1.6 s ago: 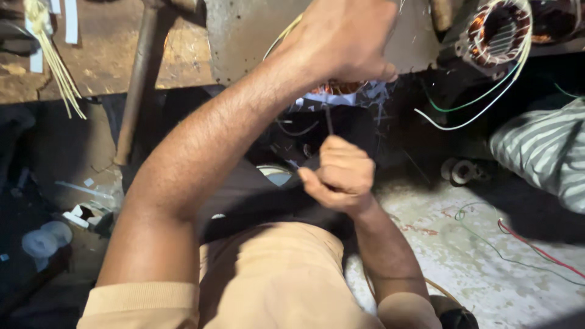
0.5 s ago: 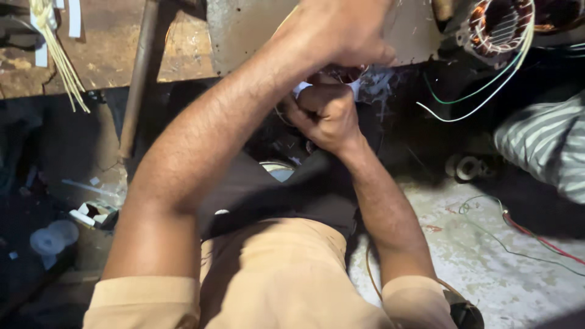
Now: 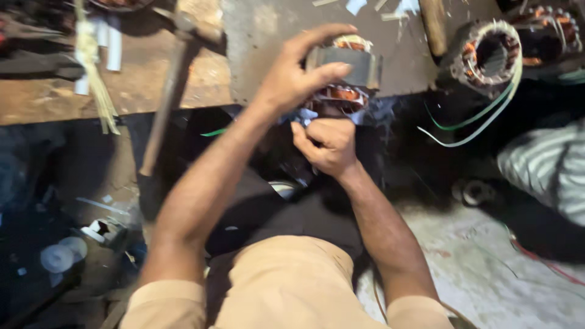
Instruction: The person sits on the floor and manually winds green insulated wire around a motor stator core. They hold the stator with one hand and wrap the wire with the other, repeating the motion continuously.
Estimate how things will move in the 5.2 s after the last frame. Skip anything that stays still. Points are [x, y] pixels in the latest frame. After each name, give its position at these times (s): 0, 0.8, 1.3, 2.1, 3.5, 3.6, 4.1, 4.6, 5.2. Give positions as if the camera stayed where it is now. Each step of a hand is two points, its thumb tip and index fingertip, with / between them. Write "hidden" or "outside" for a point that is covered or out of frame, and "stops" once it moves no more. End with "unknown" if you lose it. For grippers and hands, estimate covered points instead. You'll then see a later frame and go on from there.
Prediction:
copper-wound motor stator with lead wires: [344, 73] [326, 70] [330, 78] [326, 68] [329, 69] [331, 68] [335, 74] [339, 69] [335, 74]
left hand: [352, 73]/[357, 22] [359, 63]/[354, 36] [358, 66]/[352, 42] [345, 55]/[344, 30] [354, 59]/[348, 34] [355, 58]/[350, 33] [358, 66]/[354, 37] [361, 67]/[357, 38] [364, 68]/[358, 41]
right hand: [294, 125]/[314, 144] [273, 129]/[290, 140] [308, 155]/[329, 174] [328, 148]/[328, 168] [308, 157]/[328, 175] [319, 154]/[331, 175] [285, 157]/[318, 169] [282, 125]/[309, 145] [310, 155]/[333, 174]

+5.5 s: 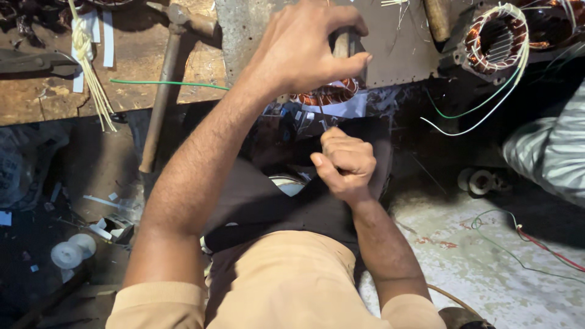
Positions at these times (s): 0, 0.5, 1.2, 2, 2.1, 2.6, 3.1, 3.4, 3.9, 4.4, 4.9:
thin metal pick tool: [324, 122] [327, 122] [330, 123] [325, 120] [324, 120] [321, 118] [317, 116] [320, 114] [319, 117] [312, 106] [323, 130]
left hand: [361, 62]/[355, 31] [362, 57]/[355, 26] [367, 64]/[361, 33] [366, 59]/[358, 27] [363, 66]/[351, 41] stops
right hand: [309, 154]/[332, 172] [283, 121]/[310, 141] [318, 155]/[339, 175] [288, 116]/[311, 134] [285, 118]/[307, 135] [303, 151]/[325, 170] [304, 150]/[324, 170] [303, 150]/[325, 169] [301, 155]/[329, 173] [287, 128]/[312, 148] [277, 115]/[300, 135]

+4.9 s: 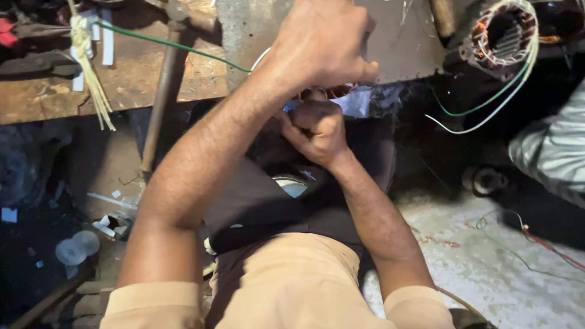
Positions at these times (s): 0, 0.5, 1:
copper-wound motor stator with lead wires: [329, 64] [320, 50] [329, 45]
thin metal pick tool: [327, 128] [338, 149] hidden
left hand: [367, 68]/[354, 41] [371, 28]/[342, 6] [354, 55]/[329, 1]
right hand: [280, 113]/[303, 133] [310, 171]/[325, 184] [309, 136]/[297, 129]

